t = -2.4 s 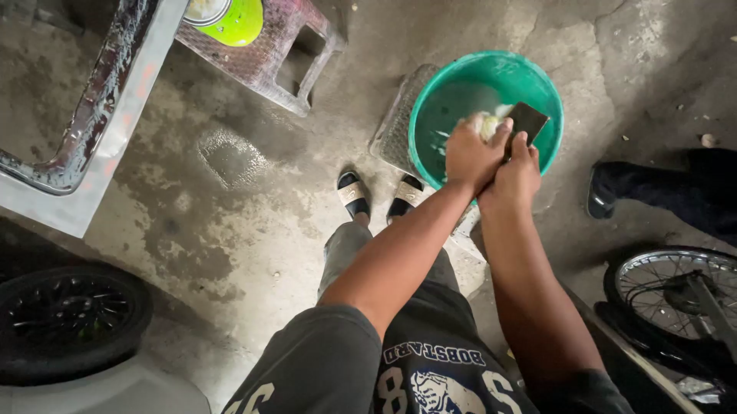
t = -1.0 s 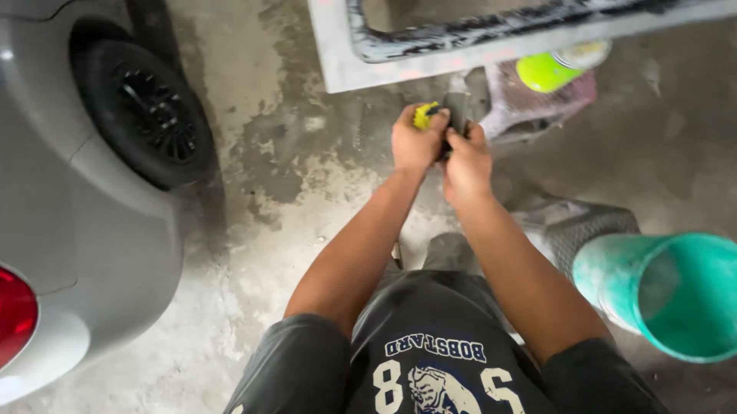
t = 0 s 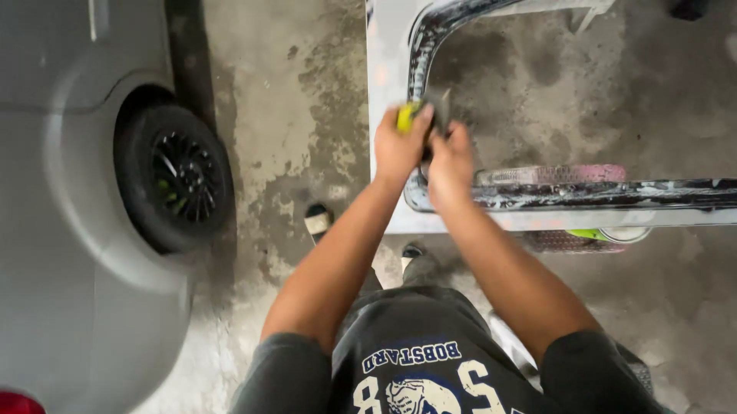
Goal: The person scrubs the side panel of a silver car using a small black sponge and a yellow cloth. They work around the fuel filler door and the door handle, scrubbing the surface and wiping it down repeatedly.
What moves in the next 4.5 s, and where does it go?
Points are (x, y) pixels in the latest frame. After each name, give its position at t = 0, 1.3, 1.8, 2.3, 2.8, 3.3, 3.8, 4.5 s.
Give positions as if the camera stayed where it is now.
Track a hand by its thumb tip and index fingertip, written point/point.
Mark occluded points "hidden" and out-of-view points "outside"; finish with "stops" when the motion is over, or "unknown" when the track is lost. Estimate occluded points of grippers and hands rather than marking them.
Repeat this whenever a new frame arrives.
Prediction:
yellow and grey cloth: (407, 116) outside outside outside outside outside outside outside
small black sanding sponge: (442, 114) outside outside outside outside outside outside outside
left hand: (428, 111)/(412, 110) outside outside outside outside outside outside outside
right hand: (435, 131)/(437, 125) outside outside outside outside outside outside outside

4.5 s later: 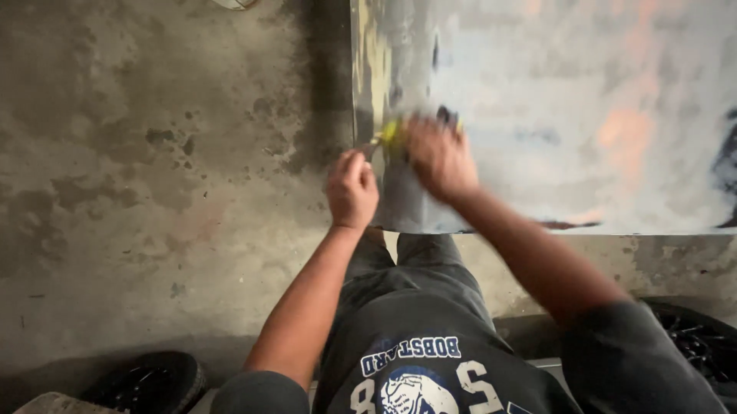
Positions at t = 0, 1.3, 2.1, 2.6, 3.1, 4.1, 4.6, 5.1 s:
yellow and grey cloth: (409, 132) outside (518, 22) (516, 24) (497, 43) (499, 33) stops
small black sanding sponge: (366, 151) (368, 151) (396, 139) (395, 130) (403, 49) (404, 87) (405, 144) (404, 90)
left hand: (366, 166)/(363, 157) (359, 164)/(360, 148) (424, 170)/(404, 132) (427, 167)/(417, 125) (445, 87)/(427, 46) (440, 120)/(426, 74) (435, 173)/(423, 133) (439, 126)/(426, 79)
right hand: (415, 155)/(403, 130) (388, 22)/outside (476, 62)/(498, 22) (476, 63)/(500, 23) (465, 65)/(490, 28) (463, 81)/(477, 39) (463, 85)/(475, 43) (463, 85)/(477, 46)

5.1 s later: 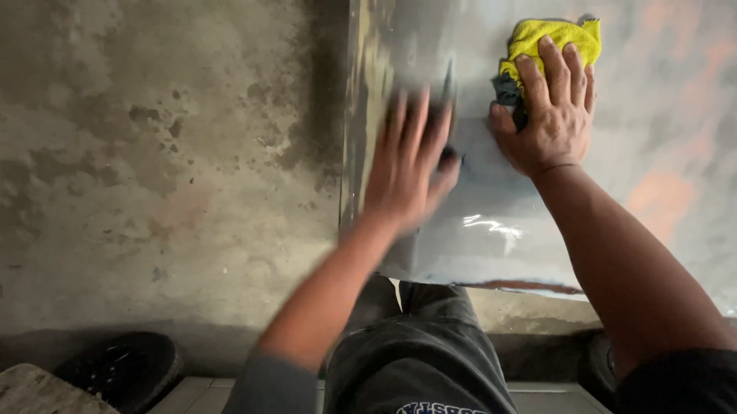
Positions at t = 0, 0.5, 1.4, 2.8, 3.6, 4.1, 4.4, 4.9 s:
yellow and grey cloth: (549, 55) (539, 50) (537, 59) (538, 57) (510, 76) (498, 90) (482, 143) (462, 212)
small black sanding sponge: (420, 117) (378, 54) (389, 215) (421, 228) (409, 119) (381, 212) (387, 256) (381, 255)
left hand: (459, 164)/(448, 106) (412, 101)/(384, 53) (398, 249)/(396, 226) (453, 270)/(444, 220) (455, 171)/(441, 111) (410, 253)/(399, 207) (414, 286)/(392, 236) (418, 287)/(389, 244)
right hand: (496, 112)/(519, 65) (503, 112)/(519, 64) (494, 110)/(517, 63) (492, 113)/(514, 65) (486, 115)/(505, 65) (491, 116)/(506, 75) unknown

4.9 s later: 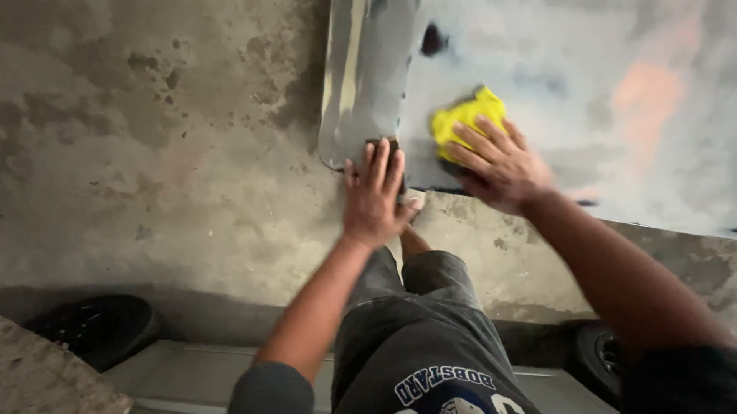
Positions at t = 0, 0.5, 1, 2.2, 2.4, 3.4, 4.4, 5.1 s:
yellow and grey cloth: (469, 124) (622, 63) (621, 68) (630, 65) (628, 64) (629, 63) outside outside
small black sanding sponge: (385, 161) (478, 174) (476, 179) (367, 133) (419, 167) (403, 190) (422, 28) (500, 23)
left hand: (420, 197)/(393, 148) (485, 211)/(484, 162) (497, 215)/(486, 163) (408, 148)/(374, 114) (445, 189)/(411, 147) (424, 202)/(387, 162) (460, 86)/(444, 35) (523, 65)/outside
right hand: (461, 178)/(451, 133) (557, 97)/(602, 56) (554, 101)/(600, 59) (562, 100)/(610, 56) (563, 97)/(612, 53) (568, 96)/(614, 52) (508, 39)/outside (518, 46)/outside

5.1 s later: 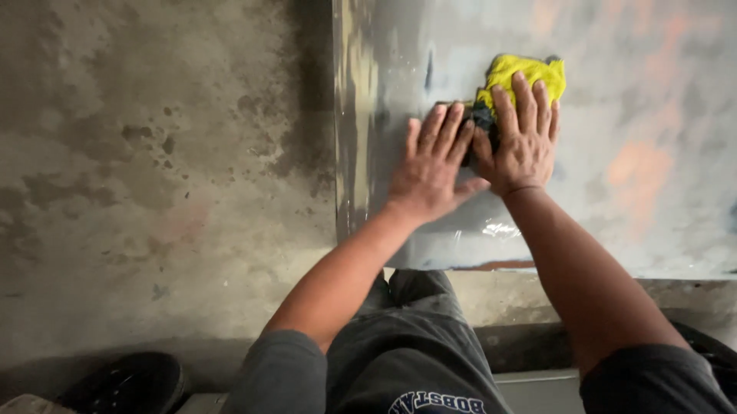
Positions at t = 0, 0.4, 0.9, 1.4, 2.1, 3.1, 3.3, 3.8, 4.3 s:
yellow and grey cloth: (522, 85) (518, 84) (522, 82) (591, 31) (601, 30) (607, 27) stops
small black sanding sponge: (454, 124) (444, 89) (447, 85) (422, 73) (393, 15) (438, 19) (449, 24) (443, 4) outside
left hand: (480, 162)/(449, 98) (477, 137)/(452, 70) (483, 119)/(436, 63) (464, 111)/(433, 52) (447, 43)/outside (505, 55)/(444, 6) (502, 73)/(467, 12) (492, 45)/outside outside
right hand: (474, 131)/(493, 89) (475, 135)/(494, 89) (472, 137)/(492, 91) (525, 75)/(565, 28) (533, 80)/(576, 31) (537, 77)/(581, 27) stops

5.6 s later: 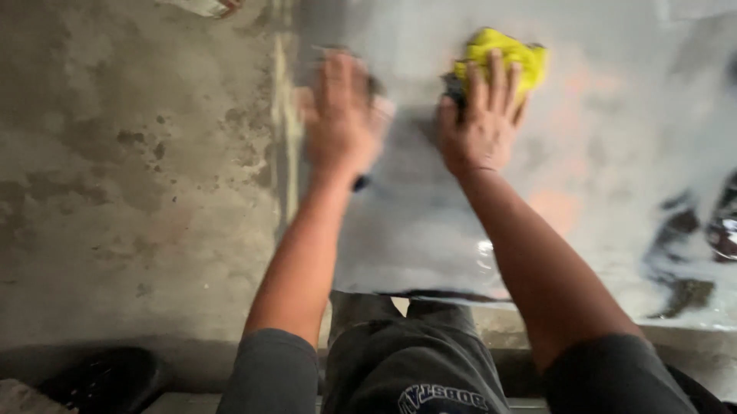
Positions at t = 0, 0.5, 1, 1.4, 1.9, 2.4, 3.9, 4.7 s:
yellow and grey cloth: (499, 63) (632, 135) (593, 154) (578, 156) (562, 195) (538, 215) stops
small black sanding sponge: (349, 75) (350, 90) (363, 160) (376, 195) (358, 222) (345, 231) (356, 264) (462, 265)
left hand: (390, 106)/(355, 63) (389, 109)/(360, 74) (407, 172)/(371, 143) (422, 221)/(392, 182) (400, 241)/(367, 206) (403, 257)/(363, 216) (395, 282)/(360, 257) (476, 296)/(476, 264)
right hand: (445, 102)/(471, 63) (583, 167)/(606, 139) (541, 191)/(577, 141) (528, 193)/(560, 146) (516, 221)/(550, 181) (496, 241)/(523, 202) stops

